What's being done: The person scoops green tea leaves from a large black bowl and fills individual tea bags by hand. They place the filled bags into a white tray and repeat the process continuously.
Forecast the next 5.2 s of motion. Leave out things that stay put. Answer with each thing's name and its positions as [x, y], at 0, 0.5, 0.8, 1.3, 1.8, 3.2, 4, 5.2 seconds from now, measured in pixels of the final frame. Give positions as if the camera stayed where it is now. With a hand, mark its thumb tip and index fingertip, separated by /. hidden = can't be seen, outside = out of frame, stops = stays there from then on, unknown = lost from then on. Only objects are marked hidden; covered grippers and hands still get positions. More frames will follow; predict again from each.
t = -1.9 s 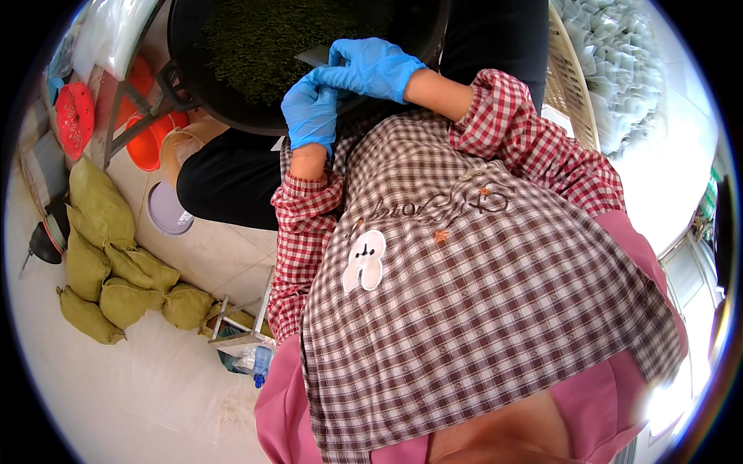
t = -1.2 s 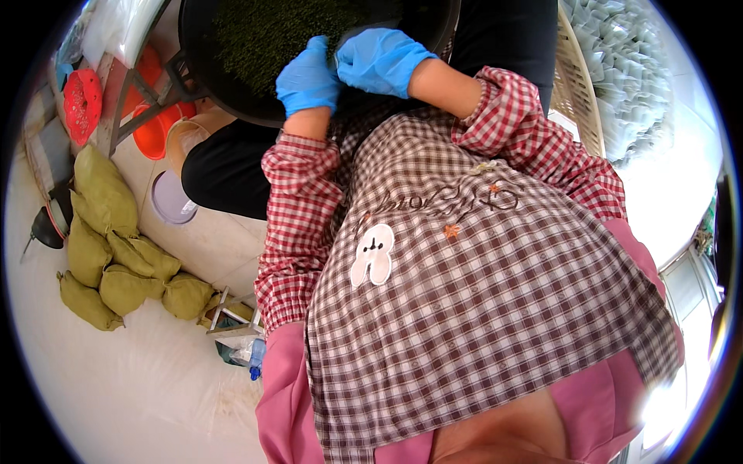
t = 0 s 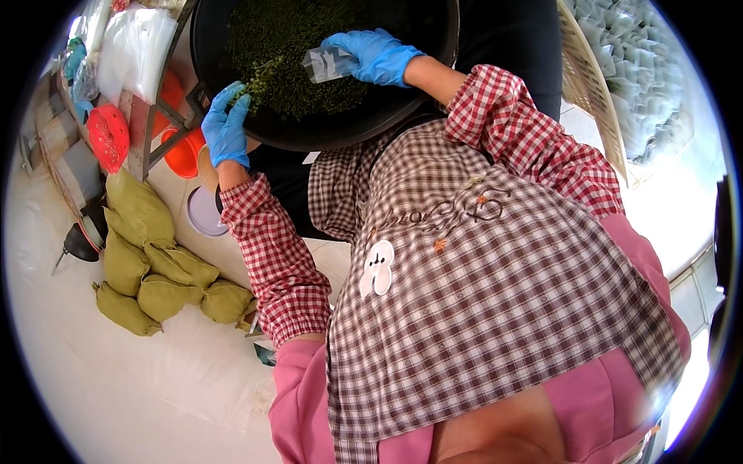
small clear plastic bag: [329, 64] [325, 75] [319, 77] [314, 88] [327, 90] [644, 174] hidden hidden
clump of green tea sprigs: [258, 84] [295, 81] [304, 75] hidden hidden hidden hidden hidden
left hand: [247, 96]/[239, 85] [290, 87]/[286, 66] [300, 73]/[272, 50] [307, 72]/[299, 67] [313, 62]/[310, 63] outside [118, 71]/[116, 75] [348, 92]/[353, 92]
right hand: [351, 66]/[326, 46] [338, 72]/[306, 51] [330, 84]/[297, 59] [321, 86]/[292, 62] [324, 83]/[295, 63] [663, 188]/[659, 182] [416, 27]/outside [341, 82]/[359, 75]

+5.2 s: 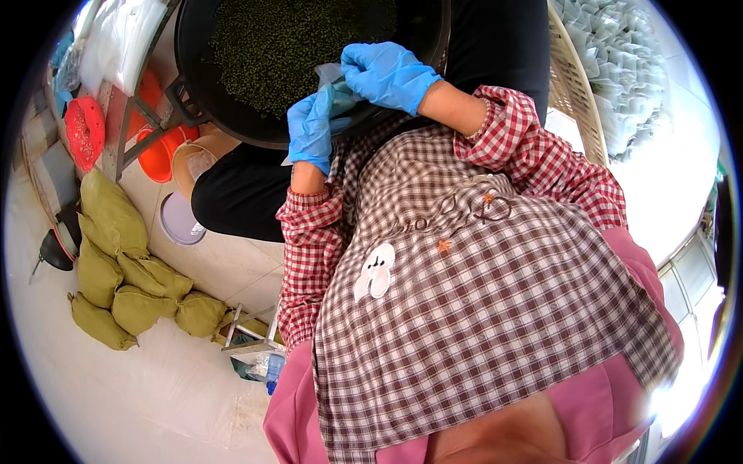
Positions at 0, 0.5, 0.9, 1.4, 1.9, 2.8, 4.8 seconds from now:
small clear plastic bag: [336, 87] [335, 62] [319, 53] [308, 61] [302, 64] [302, 80] hidden
clump of green tea sprigs: hidden hidden hidden [231, 92] [239, 98] [287, 70] hidden
left hand: [336, 89]/[339, 90] [317, 81]/[308, 64] [279, 71]/[272, 72] [222, 96]/[218, 89] [232, 103]/[233, 77] [292, 71]/[282, 43] outside
right hand: [330, 76]/[348, 71] [337, 97]/[344, 89] [338, 52]/[324, 34] [328, 61]/[312, 43] [327, 66]/[300, 40] [311, 72]/[287, 54] [688, 120]/[688, 115]

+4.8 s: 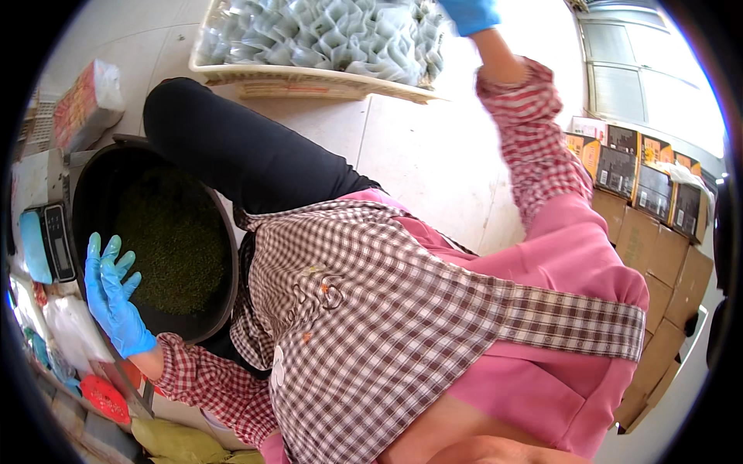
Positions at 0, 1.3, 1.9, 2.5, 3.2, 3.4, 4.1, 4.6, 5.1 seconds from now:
small clear plastic bag: hidden hidden hidden [106, 375] [119, 312] [131, 316] [178, 282] [191, 265] [169, 263]
left hand: [101, 257]/[97, 235] [137, 277]/[127, 257] [70, 351]/[73, 356] [87, 367]/[78, 370] [125, 343]/[119, 334] [140, 333]/[133, 323] [197, 286]/[196, 284] [190, 274]/[175, 270] [157, 291]/[163, 290]
right hand: outside [443, 79]/[444, 78] [453, 77]/[454, 81] [471, 63]/[468, 64] [458, 46]/[439, 63] [434, 6]/[442, 10] [187, 292]/[184, 266] [198, 264]/[206, 255] [170, 249]/[160, 245]

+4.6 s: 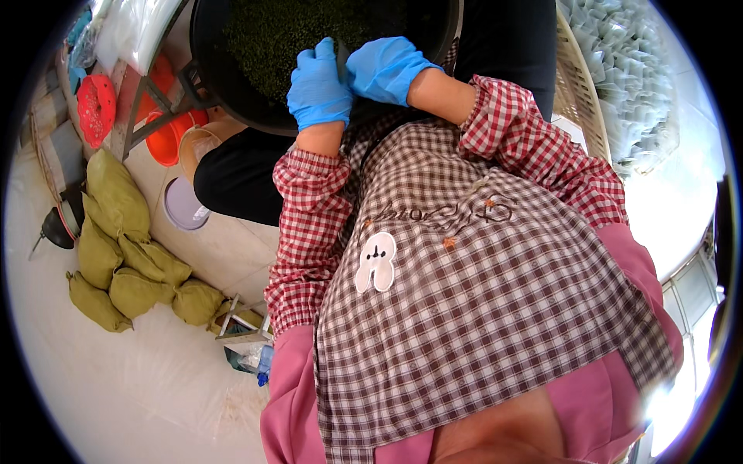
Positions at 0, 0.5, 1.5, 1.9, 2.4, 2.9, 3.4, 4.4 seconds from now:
small clear plastic bag: [344, 64] [327, 41] [319, 56] [324, 49] [318, 63] [319, 61] [316, 63] [304, 58]
clump of green tea sprigs: hidden hidden [256, 63] [293, 57] [286, 50] [298, 54] [299, 65] hidden
left hand: [329, 70]/[319, 52] [277, 51]/[276, 57] [239, 75]/[246, 54] [289, 65]/[287, 53] [305, 58]/[284, 39] [294, 55]/[288, 37] [277, 71]/[267, 59] [287, 76]/[276, 57]
right hand: [356, 70]/[370, 72] [343, 33]/[337, 20] [338, 58]/[316, 40] [332, 58]/[312, 36] [326, 62]/[306, 42] [324, 66]/[304, 44] [316, 65]/[297, 39] [319, 31]/outside

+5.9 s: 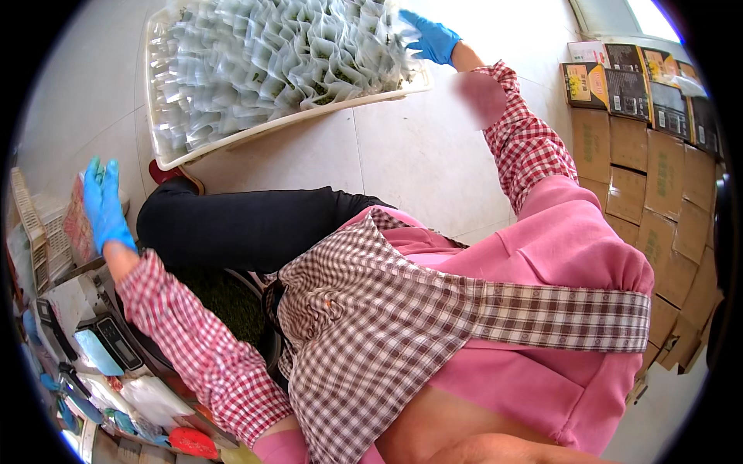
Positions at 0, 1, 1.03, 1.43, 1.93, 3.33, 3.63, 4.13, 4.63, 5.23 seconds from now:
small clear plastic bag: hidden hidden hidden hidden hidden [232, 317] [200, 318] [191, 288] [219, 317] [224, 332]
clump of green tea sprigs: hidden hidden hidden hidden hidden hidden hidden [206, 320] [208, 377] [216, 345]
left hand: [112, 163]/[99, 161] [127, 151]/[104, 157] [120, 163]/[98, 164] [165, 364]/[157, 367] [157, 400]/[159, 404] [245, 321]/[227, 321] [203, 328]/[201, 317] [204, 323]/[198, 320] [202, 381]/[197, 375] [226, 354]/[207, 350]
right hand: [410, 21]/[400, 24] [414, 26]/[409, 33] [419, 25]/[411, 31] outside [209, 344]/[195, 345] [248, 335]/[248, 320] [201, 305]/[194, 305] [211, 296]/[195, 282] [227, 310]/[214, 311] [230, 330]/[208, 334]

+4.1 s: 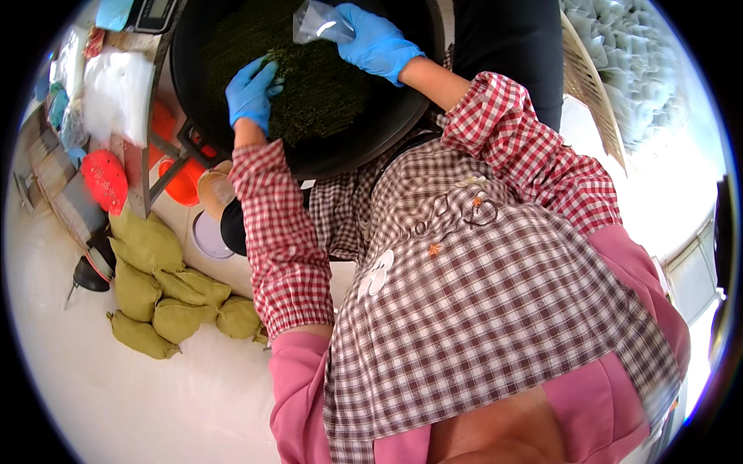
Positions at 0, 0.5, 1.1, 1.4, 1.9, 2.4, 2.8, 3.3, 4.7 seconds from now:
small clear plastic bag: [322, 23] [305, 78] [302, 94] [304, 123] [329, 20] [311, 64] [306, 101] [287, 105] [300, 134]
clump of green tea sprigs: [276, 66] [216, 121] [282, 97] [295, 68] [318, 25] hidden hidden hidden hidden
left hand: [271, 66]/[267, 58] [206, 119]/[206, 106] [285, 119]/[269, 91] [304, 114]/[293, 110] [289, 76]/[278, 69] [244, 108]/[233, 98] [311, 93]/[282, 76] [276, 104]/[265, 92] [281, 127]/[254, 94]
right hand: [332, 51]/[331, 23] [324, 81]/[308, 67] [311, 100]/[281, 78] [309, 117]/[282, 102] [338, 26]/[338, 14] [328, 66]/[316, 52] [319, 92]/[294, 80] [296, 89]/[287, 28] [319, 118]/[305, 101]

